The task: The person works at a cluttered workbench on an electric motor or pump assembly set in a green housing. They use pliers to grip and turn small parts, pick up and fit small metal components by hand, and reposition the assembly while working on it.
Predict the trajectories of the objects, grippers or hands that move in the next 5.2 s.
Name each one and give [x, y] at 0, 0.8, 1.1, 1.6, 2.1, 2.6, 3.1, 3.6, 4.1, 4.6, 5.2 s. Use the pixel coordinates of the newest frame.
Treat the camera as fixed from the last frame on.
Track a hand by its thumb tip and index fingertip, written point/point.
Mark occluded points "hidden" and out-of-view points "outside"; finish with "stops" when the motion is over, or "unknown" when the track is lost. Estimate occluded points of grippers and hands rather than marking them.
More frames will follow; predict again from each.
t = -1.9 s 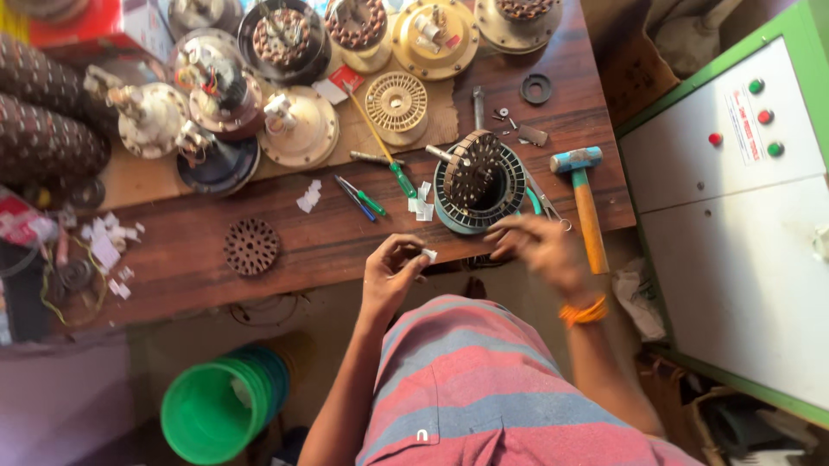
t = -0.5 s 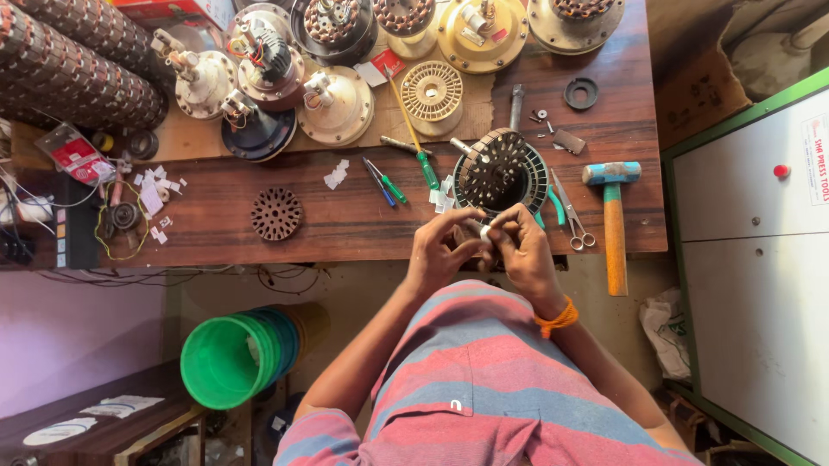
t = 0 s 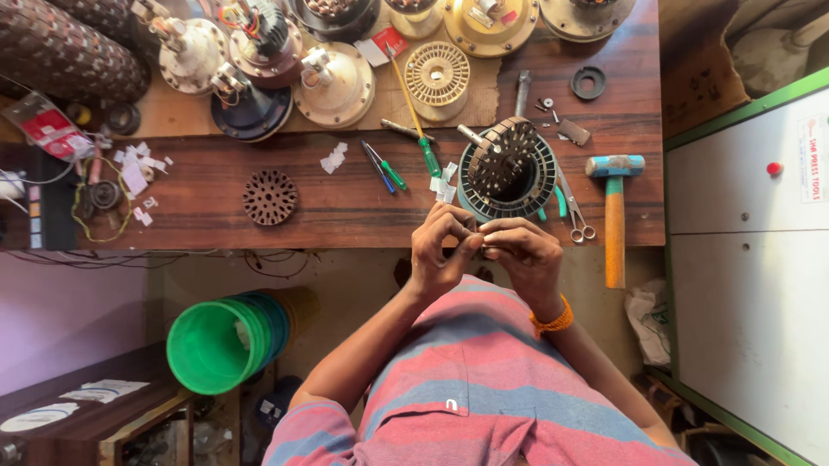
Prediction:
steel scissors: [571, 205] [571, 205] [571, 205] [571, 205] [571, 205] [571, 205] [571, 205] [571, 205] [571, 205] [574, 225] [468, 251]
small white insulation paper piece: [479, 242] [499, 156] [500, 154] hidden hidden hidden hidden hidden hidden hidden hidden
small white insulation paper piece: hidden hidden hidden hidden hidden [445, 201] [446, 219] [448, 238] [429, 223] [423, 210] [439, 203]
left hand: [482, 237]/[468, 240] [489, 168]/[483, 146] [489, 164]/[485, 143] [491, 169]/[483, 148] [486, 177]/[483, 156] [448, 220]/[455, 194] [443, 251]/[447, 246] [446, 235]/[447, 229] [426, 223]/[428, 222] [413, 203]/[418, 199] [442, 199]/[432, 145]
right hand: [486, 245]/[489, 237] [501, 155]/[508, 152] [504, 162]/[511, 153] [504, 162]/[507, 153] [577, 224]/[577, 220] [552, 255]/[551, 252] [504, 243]/[500, 241] [451, 237]/[448, 235] [536, 240]/[540, 240] [568, 249]/[595, 225] [460, 306]/[444, 273]

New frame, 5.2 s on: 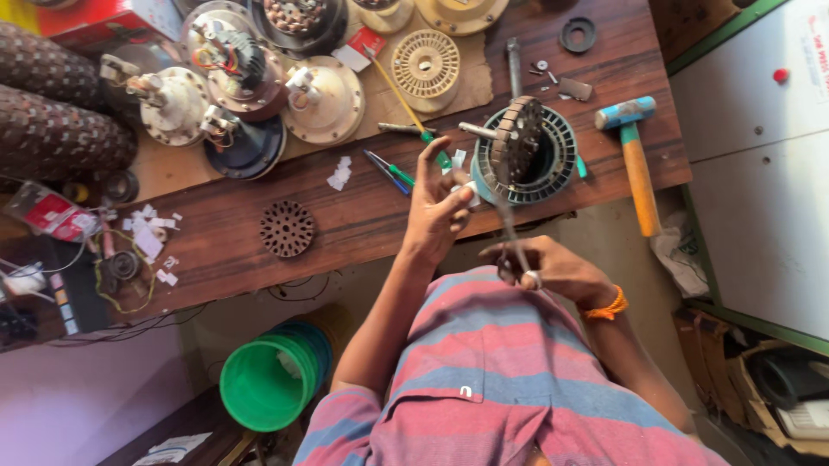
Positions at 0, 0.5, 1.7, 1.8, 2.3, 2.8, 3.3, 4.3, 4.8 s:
steel scissors: [510, 234] [478, 233] [467, 243] [468, 244] [475, 247] [479, 239] [499, 186] [551, 168] [549, 188]
small white insulation paper piece: [468, 193] [456, 194] [439, 207] [441, 209] [442, 216] [444, 206] hidden hidden [492, 217]
left hand: [472, 189]/[445, 136] [450, 190]/[458, 184] [432, 201]/[440, 200] [435, 204]/[441, 203] [430, 207]/[438, 204] [433, 202]/[440, 197] [489, 241]/[479, 171] [488, 235]/[492, 225] [499, 226]/[494, 214]
right hand: [516, 290]/[485, 260] [495, 297]/[462, 268] [494, 297]/[473, 285] [496, 298]/[479, 287] [506, 292]/[490, 287] [506, 291]/[500, 285] [480, 237]/[475, 217] [506, 218]/[502, 204] [499, 228]/[500, 206]

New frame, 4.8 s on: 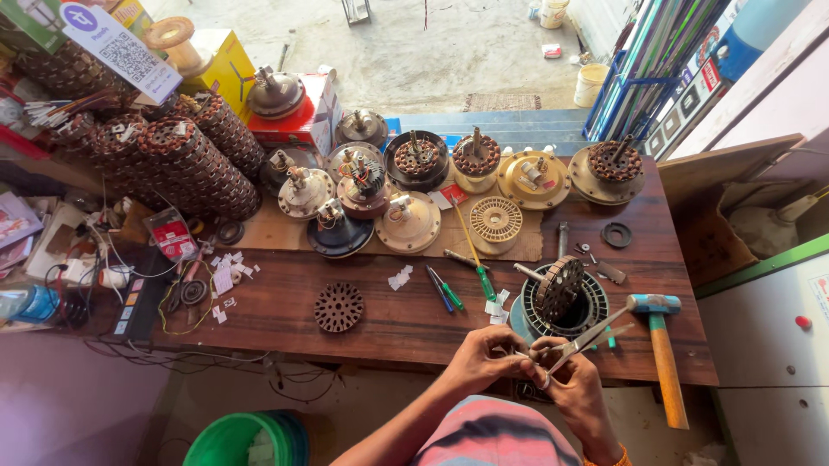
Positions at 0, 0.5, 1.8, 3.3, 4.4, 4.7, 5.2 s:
steel scissors: [580, 342] [551, 340] [502, 377] [620, 340] stops
small white insulation paper piece: [525, 355] [509, 332] [484, 338] [550, 364] [534, 339] [533, 347] [531, 363]
left hand: [530, 363]/[527, 351] [510, 337]/[516, 325] [477, 329]/[484, 328] [545, 367]/[544, 322] [530, 342]/[527, 339] [531, 372]/[538, 353] [531, 367]/[517, 364]
right hand: [528, 367]/[533, 349] [528, 376]/[519, 352] [522, 443]/[513, 430] [553, 369]/[554, 357] [538, 340]/[538, 337] [543, 361]/[547, 360] [536, 369]/[540, 363]

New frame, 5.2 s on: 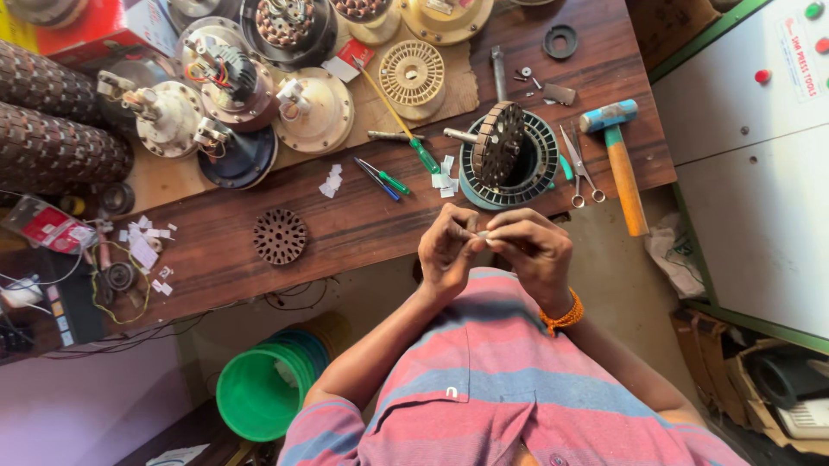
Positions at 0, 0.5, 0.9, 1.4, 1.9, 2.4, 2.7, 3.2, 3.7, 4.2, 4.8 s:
steel scissors: [579, 168] [579, 168] [579, 168] [579, 168] [579, 168] [579, 168] [579, 168] [579, 168] [579, 168] [578, 177] [602, 193]
small white insulation paper piece: [483, 236] [493, 157] [490, 148] hidden hidden hidden hidden hidden hidden hidden hidden
small white insulation paper piece: hidden hidden hidden hidden hidden [452, 219] [468, 239] [455, 232] [450, 231] [452, 213] [438, 200]
left hand: [484, 240]/[469, 240] [491, 172]/[473, 145] [481, 155]/[476, 131] [483, 159]/[475, 135] [438, 195]/[431, 182] [456, 245]/[451, 213] [465, 244]/[463, 234] [462, 233]/[460, 229] [455, 231]/[457, 229] [439, 204]/[450, 203] [432, 202]/[426, 193]
right hand: [489, 240]/[492, 232] [499, 159]/[503, 156] [494, 152]/[499, 140] [497, 149]/[502, 141] [546, 203]/[548, 199] [533, 229]/[532, 225] [478, 236]/[476, 233] [466, 234]/[467, 230] [552, 215]/[544, 216] [582, 203]/[597, 188] [570, 231]/[562, 216]

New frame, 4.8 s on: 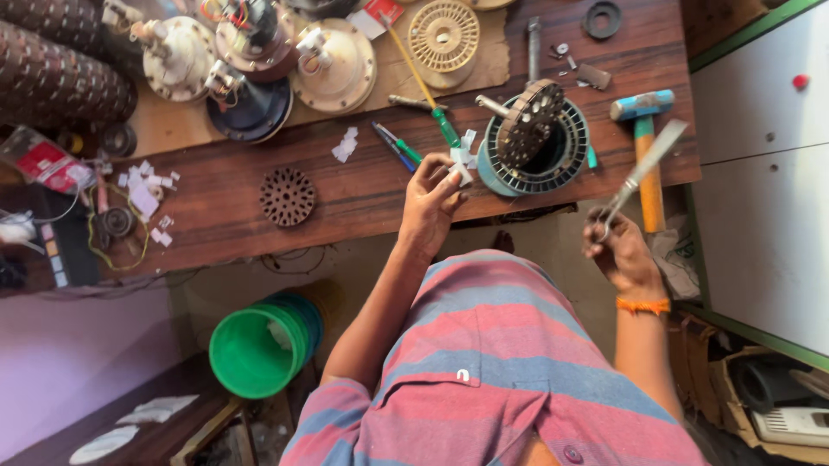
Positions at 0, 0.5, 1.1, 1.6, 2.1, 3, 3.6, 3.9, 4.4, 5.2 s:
steel scissors: [633, 183] [494, 219] [481, 215] [484, 226] [487, 236] [527, 155] [526, 143] [538, 135] [463, 218] [459, 225]
small white insulation paper piece: [461, 173] [467, 159] [454, 167] [452, 186] [450, 201] [484, 195] [483, 174] [482, 163] [434, 162] [424, 186]
left hand: [455, 174]/[449, 164] [464, 164]/[464, 140] [446, 166]/[457, 158] [445, 183]/[451, 177] [442, 197]/[447, 190] [478, 204]/[479, 184] [484, 200]/[485, 194] [481, 176]/[480, 154] [432, 160]/[428, 129] [418, 181]/[424, 175]
right hand: [592, 220]/[585, 204] [514, 281]/[482, 264] [501, 273]/[482, 264] [509, 284]/[498, 276] [518, 291]/[509, 279] [494, 199]/[492, 184] [489, 192]/[486, 177] [491, 176]/[494, 164] [484, 277]/[456, 261] [486, 284]/[481, 273]

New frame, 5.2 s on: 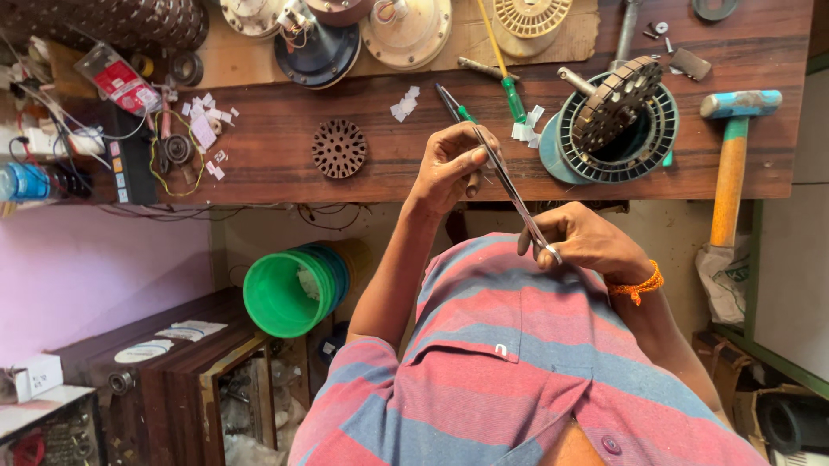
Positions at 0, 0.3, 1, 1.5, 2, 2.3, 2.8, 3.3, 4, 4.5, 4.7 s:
steel scissors: [518, 203] [521, 212] [683, 163] [703, 147] stops
small white insulation paper piece: [488, 157] [487, 169] [469, 153] [553, 198] [569, 202] [565, 194] [555, 174] [562, 181] [603, 128] [610, 110] [612, 104]
left hand: [483, 150]/[490, 146] [478, 163]/[483, 156] [464, 149]/[463, 141] [544, 202]/[550, 150] [561, 205]/[562, 196] [558, 196]/[553, 191] [553, 185]/[552, 167] [557, 194]/[540, 191] [581, 145]/[571, 99] [589, 121]/[598, 79] [588, 123]/[593, 80]
right hand: [534, 269]/[529, 256] [541, 266]/[534, 258] [652, 187]/[686, 183] [604, 215]/[602, 190] [570, 215]/[572, 212] [569, 197]/[574, 189] [561, 173]/[566, 173] [565, 198]/[573, 183] [605, 135]/[613, 132] [612, 112]/[627, 101] [617, 113]/[627, 105]

